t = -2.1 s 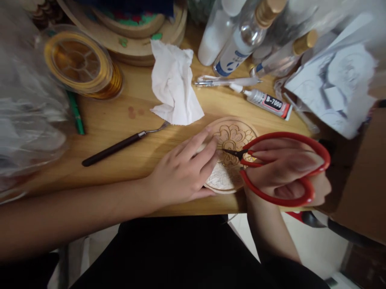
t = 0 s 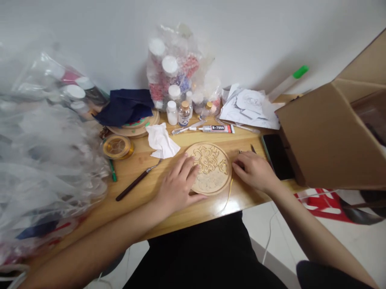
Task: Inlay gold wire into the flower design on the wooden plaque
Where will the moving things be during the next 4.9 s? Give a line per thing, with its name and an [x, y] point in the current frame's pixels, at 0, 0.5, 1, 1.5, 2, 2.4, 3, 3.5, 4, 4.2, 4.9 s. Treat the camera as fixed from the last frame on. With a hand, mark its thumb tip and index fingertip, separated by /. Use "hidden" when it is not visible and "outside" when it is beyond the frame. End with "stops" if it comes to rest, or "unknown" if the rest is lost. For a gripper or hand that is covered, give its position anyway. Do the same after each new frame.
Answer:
black tweezers: [240, 153] [240, 153] [240, 153] [261, 148] [248, 136] [254, 131] [251, 137] [276, 146] [217, 156] [212, 158] [209, 158]
strand of gold wire: [230, 191] [229, 188] [234, 180] [238, 172] [242, 164] [249, 164] [243, 154] hidden hidden hidden hidden
right hand: [234, 163]/[237, 169] [234, 167]/[238, 173] [241, 153]/[240, 146] [271, 138]/[268, 138] [250, 138]/[243, 133] [253, 136]/[255, 121] [251, 141]/[252, 130] [282, 137]/[280, 130] [209, 163]/[206, 154] [208, 168]/[204, 157] [205, 166]/[202, 160]

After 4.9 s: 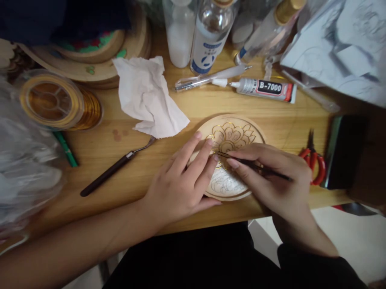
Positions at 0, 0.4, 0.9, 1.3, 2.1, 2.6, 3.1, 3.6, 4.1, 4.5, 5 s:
black tweezers: [253, 165] [253, 171] [251, 173] [268, 175] [295, 191] [289, 189] [290, 191] [306, 184] [266, 192] [259, 186] [261, 187]
round wooden plaque with flower design: [230, 157] [230, 157] [230, 157] [230, 157] [226, 158] [227, 159] [231, 162] [240, 172] [236, 164] stops
left hand: [222, 197]/[214, 158] [223, 198]/[213, 158] [223, 198]/[213, 158] [224, 201]/[215, 157] [220, 202]/[216, 161] [222, 205]/[218, 162] [231, 184]/[219, 158] [214, 194]/[222, 168] [214, 190]/[217, 176] stops
right hand: [230, 165]/[229, 157] [229, 167]/[228, 162] [229, 166]/[226, 164] [240, 167]/[245, 160] [274, 178]/[279, 174] [270, 180]/[275, 173] [272, 179]/[276, 173] [281, 175]/[287, 170] [241, 190]/[242, 186] [235, 183]/[235, 180] [237, 183]/[238, 180]

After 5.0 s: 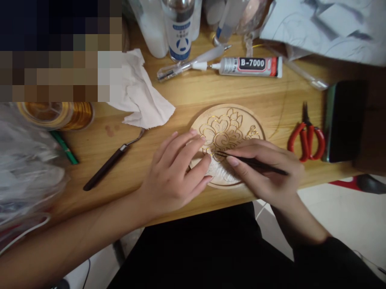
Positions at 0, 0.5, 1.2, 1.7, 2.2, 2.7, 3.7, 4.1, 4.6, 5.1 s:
black tweezers: [252, 163] [250, 164] [249, 162] [261, 162] [249, 167] [245, 166] [255, 167] [255, 166] [251, 166] [243, 169]
left hand: [206, 171]/[207, 159] [205, 169]/[210, 156] [204, 169]/[209, 156] [204, 169]/[212, 154] [207, 170]/[210, 154] [208, 169]/[210, 154] [206, 170]/[211, 150] [207, 170]/[210, 155] stops

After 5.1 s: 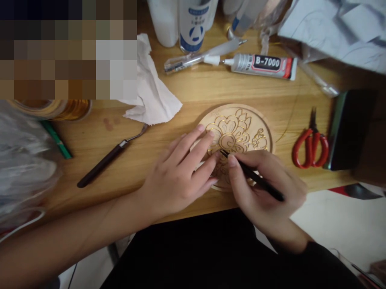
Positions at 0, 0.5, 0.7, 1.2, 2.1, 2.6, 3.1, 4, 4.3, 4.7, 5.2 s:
black tweezers: [252, 175] [253, 173] [253, 174] [262, 173] [264, 169] [259, 162] [258, 164] [256, 171] [254, 171] [253, 173] [252, 174]
left hand: [213, 172]/[214, 156] [214, 174]/[214, 155] [214, 174]/[215, 155] [214, 174]/[216, 155] [217, 183]/[215, 156] [219, 181]/[214, 155] [219, 179]/[214, 155] [217, 179]/[215, 153] stops
right hand: [230, 164]/[232, 161] [231, 167]/[228, 159] [231, 168]/[227, 159] [237, 166]/[238, 160] [237, 166]/[236, 159] [232, 163]/[231, 156] stops

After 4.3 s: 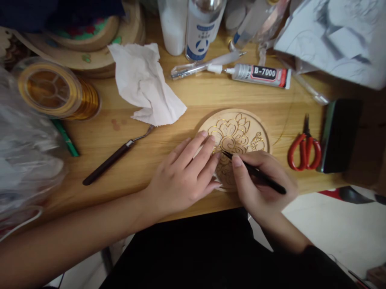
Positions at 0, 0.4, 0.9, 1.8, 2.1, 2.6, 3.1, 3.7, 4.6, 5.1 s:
black tweezers: [253, 171] [252, 173] [251, 173] [251, 175] [256, 173] [307, 178] [263, 165] [260, 162] [257, 167] [260, 166]
right hand: [233, 161]/[235, 161] [231, 162]/[234, 162] [231, 163]/[233, 163] [229, 166]/[231, 167] [235, 165]/[238, 163] [282, 161]/[292, 160] [241, 167]/[237, 160] [238, 163]/[234, 157] [233, 165]/[231, 162] [233, 163]/[234, 159]

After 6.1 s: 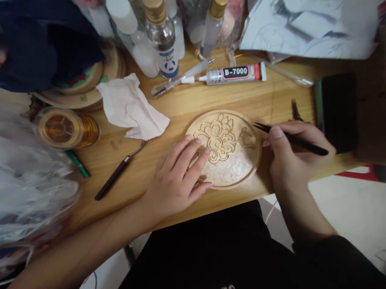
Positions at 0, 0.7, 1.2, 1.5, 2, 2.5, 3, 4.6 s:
black tweezers: [291, 139] [290, 136] [282, 138] [280, 139] [284, 143] [284, 142] [281, 141] [280, 73]
right hand: [271, 128]/[274, 127] [270, 125]/[270, 128] [264, 129]/[262, 132] [264, 131]/[259, 132] [267, 134]/[262, 136] [266, 134]/[262, 136] [263, 133]/[260, 136] [250, 80]/[226, 66]

